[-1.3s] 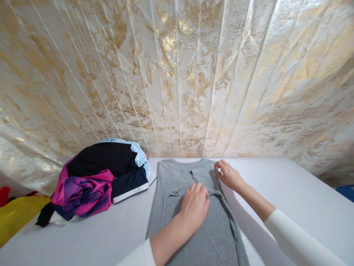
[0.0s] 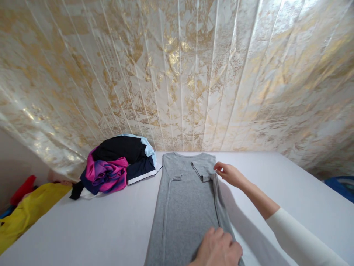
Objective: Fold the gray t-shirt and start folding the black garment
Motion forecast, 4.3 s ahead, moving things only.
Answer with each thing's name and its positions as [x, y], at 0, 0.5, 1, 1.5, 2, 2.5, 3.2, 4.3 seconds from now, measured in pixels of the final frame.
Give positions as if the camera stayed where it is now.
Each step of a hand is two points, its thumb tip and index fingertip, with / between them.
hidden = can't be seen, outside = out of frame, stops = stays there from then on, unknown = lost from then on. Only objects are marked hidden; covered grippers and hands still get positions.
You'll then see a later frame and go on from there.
gray t-shirt: [191, 207] [193, 193] [192, 192] [192, 191] [192, 192] [191, 192] [190, 196] [190, 208]
left hand: outside/[235, 259] [195, 164]/[194, 161] [192, 159]/[192, 157] [189, 163]/[189, 160] [197, 177]/[200, 175] [194, 178]/[199, 178] [220, 227]/[221, 219] [215, 265]/[224, 245]
right hand: [218, 171]/[215, 171] [222, 158]/[215, 155] [212, 154]/[210, 154] [211, 154]/[207, 154] [210, 157]/[206, 155] [208, 169]/[202, 165] [205, 172]/[200, 166] [203, 188]/[200, 172]

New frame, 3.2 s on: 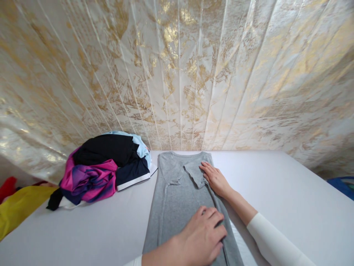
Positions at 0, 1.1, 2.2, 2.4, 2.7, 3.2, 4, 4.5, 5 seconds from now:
gray t-shirt: [188, 204] [188, 222] [187, 198] [188, 198] [189, 197] [192, 197] [189, 195] [188, 195] [188, 198]
left hand: [225, 246]/[225, 236] outside [169, 190]/[173, 180] [175, 212]/[174, 193] [176, 212]/[174, 191] [188, 216]/[193, 196] [223, 238]/[228, 222] [221, 234]/[229, 230] [235, 243]/[229, 236]
right hand: [205, 174]/[199, 167] [203, 195]/[200, 176] [205, 196]/[198, 182] [205, 214]/[202, 194] [201, 216]/[203, 193] [224, 199]/[215, 186] [215, 176]/[207, 167] [211, 180]/[205, 170] [211, 181]/[206, 171]

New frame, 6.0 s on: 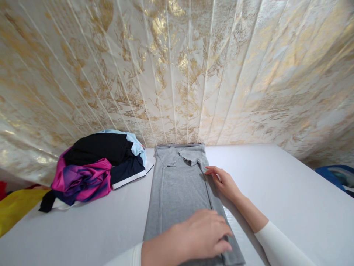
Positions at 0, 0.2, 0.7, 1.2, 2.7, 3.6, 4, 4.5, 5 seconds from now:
gray t-shirt: [185, 199] [185, 199] [184, 197] [184, 194] [183, 191] [187, 192] stops
left hand: [229, 246]/[228, 238] [216, 232]/[224, 214] [221, 256]/[229, 238] [226, 234]/[225, 207] [223, 205]/[216, 184] [204, 182]/[202, 170] [213, 179]/[213, 170] [205, 182]/[203, 178] [186, 155]/[184, 154]
right hand: [213, 174]/[205, 169] [213, 175]/[206, 171] [214, 168]/[206, 165] [204, 165]/[199, 158] [202, 149]/[203, 147] [218, 147]/[214, 149] [222, 144]/[220, 145] [203, 149]/[202, 146] [207, 152]/[202, 149]

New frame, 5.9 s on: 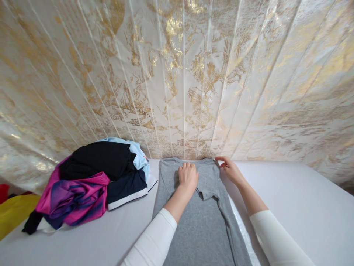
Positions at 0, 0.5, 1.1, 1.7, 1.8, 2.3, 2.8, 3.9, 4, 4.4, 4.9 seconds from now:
gray t-shirt: [197, 213] [196, 212] [197, 214] [198, 222] [199, 223] [196, 223] [194, 219] [197, 219] stops
left hand: [197, 172]/[194, 170] [200, 169]/[198, 169] [190, 172]/[189, 168] [206, 192]/[208, 192] [209, 197]/[211, 195] [231, 223]/[229, 222] outside/[247, 246] [189, 175]/[187, 176] [190, 176]/[189, 177] [193, 178]/[198, 174] [201, 197]/[202, 192]
right hand: [225, 169]/[216, 159] [218, 166]/[212, 160] [213, 164]/[208, 160] [209, 183]/[202, 175] [208, 184]/[202, 174] [211, 177]/[205, 172] [220, 175]/[212, 167] [205, 184]/[202, 171] [215, 177]/[210, 165] [219, 169]/[211, 161] [200, 179]/[198, 168]

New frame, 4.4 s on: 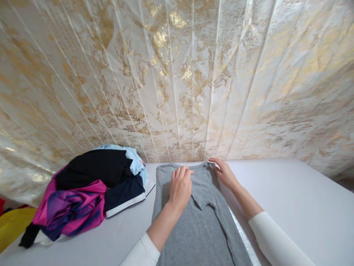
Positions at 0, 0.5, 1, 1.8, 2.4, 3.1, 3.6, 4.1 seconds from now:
left hand: [190, 180]/[194, 176] [198, 198]/[199, 193] [184, 184]/[187, 180] [185, 183]/[188, 177] [183, 181]/[191, 177] [237, 232]/[226, 203] [238, 224]/[224, 195] [238, 221]/[224, 196]
right hand: [216, 169]/[208, 162] [197, 181]/[195, 170] [215, 214]/[200, 207] [211, 203]/[210, 199] [215, 188]/[205, 183] [217, 173]/[207, 167] [214, 166]/[215, 168] [210, 164]/[209, 161]

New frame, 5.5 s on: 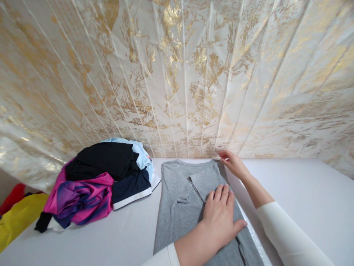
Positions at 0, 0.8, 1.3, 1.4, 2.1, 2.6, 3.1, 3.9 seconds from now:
left hand: [249, 219]/[233, 193] [192, 176]/[191, 174] [216, 195]/[214, 183] [227, 204]/[223, 187] [244, 221]/[231, 192] [240, 215]/[229, 190] [241, 217]/[233, 194] [241, 216]/[235, 193]
right hand: [221, 159]/[219, 156] [208, 176]/[212, 164] [212, 172]/[212, 165] [221, 167]/[218, 162] [220, 161]/[219, 159] [223, 160]/[215, 158] [220, 161]/[217, 158] [229, 165]/[228, 162]

